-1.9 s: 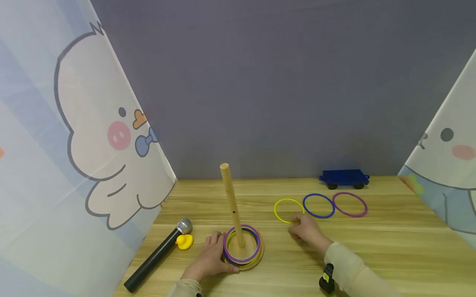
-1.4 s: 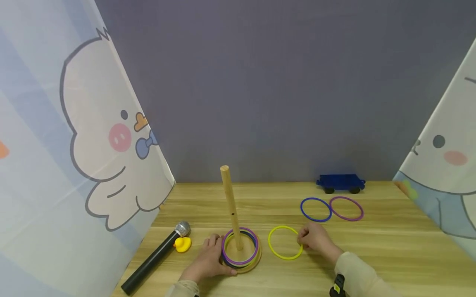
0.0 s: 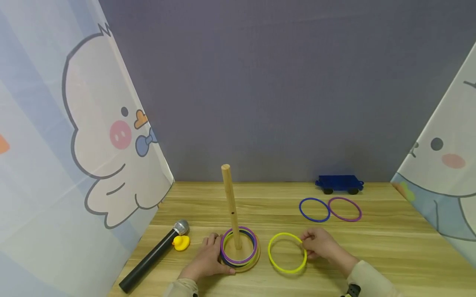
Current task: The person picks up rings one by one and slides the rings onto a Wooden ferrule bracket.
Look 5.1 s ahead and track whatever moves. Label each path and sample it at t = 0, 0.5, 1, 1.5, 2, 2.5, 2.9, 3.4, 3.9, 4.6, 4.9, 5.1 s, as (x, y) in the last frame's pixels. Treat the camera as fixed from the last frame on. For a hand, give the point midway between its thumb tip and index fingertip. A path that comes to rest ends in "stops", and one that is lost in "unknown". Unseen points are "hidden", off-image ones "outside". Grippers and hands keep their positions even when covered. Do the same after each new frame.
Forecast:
yellow plastic ring: (287, 252) (277, 240) (269, 229) (262, 213) (250, 188) (234, 183) (239, 210) (240, 235) (239, 242) stops
right hand: (304, 250) (293, 237) (286, 223) (281, 205) (272, 181) (255, 179) (257, 207) (257, 233) (253, 239) (274, 237) (293, 232) (304, 229)

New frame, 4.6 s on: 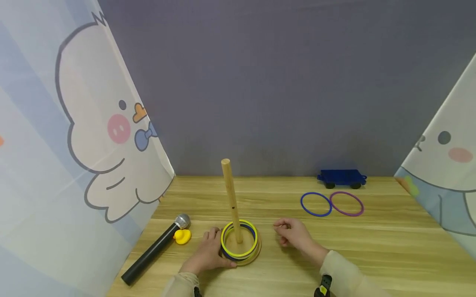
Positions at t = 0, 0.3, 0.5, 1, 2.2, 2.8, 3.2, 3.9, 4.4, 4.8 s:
blue plastic ring: (316, 205) (316, 205) (316, 205) (316, 206) (300, 248) (292, 249) (287, 235) (279, 216) (268, 207) (261, 200)
right hand: (275, 232) (294, 227) (306, 224) (315, 223) (318, 247) (309, 247) (304, 233) (298, 209) (289, 199) (282, 192)

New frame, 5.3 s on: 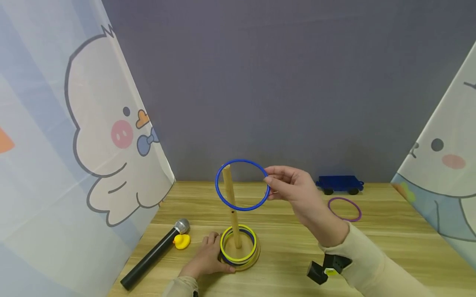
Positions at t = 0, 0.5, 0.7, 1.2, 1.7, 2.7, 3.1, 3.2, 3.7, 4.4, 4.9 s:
blue plastic ring: (242, 185) (235, 183) (234, 193) (240, 226) (239, 239) stops
purple plastic ring: (344, 209) (344, 209) (344, 209) (344, 209) (344, 209) (344, 209) (344, 209) (344, 209) (345, 209) (311, 229) (301, 254)
right hand: (265, 178) (255, 178) (254, 189) (256, 221) (253, 237) (291, 237) (328, 227) (334, 225) (345, 223) (327, 244) (317, 253)

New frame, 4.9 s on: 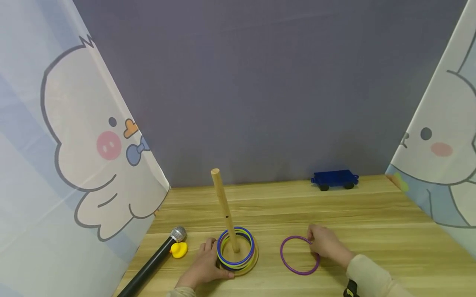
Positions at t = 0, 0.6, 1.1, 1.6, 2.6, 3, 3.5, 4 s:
purple plastic ring: (300, 255) (292, 256) (284, 247) (277, 244) (261, 221) (249, 201) (224, 185) hidden
right hand: (316, 251) (308, 253) (299, 243) (291, 238) (279, 211) (268, 189) (245, 177) unknown

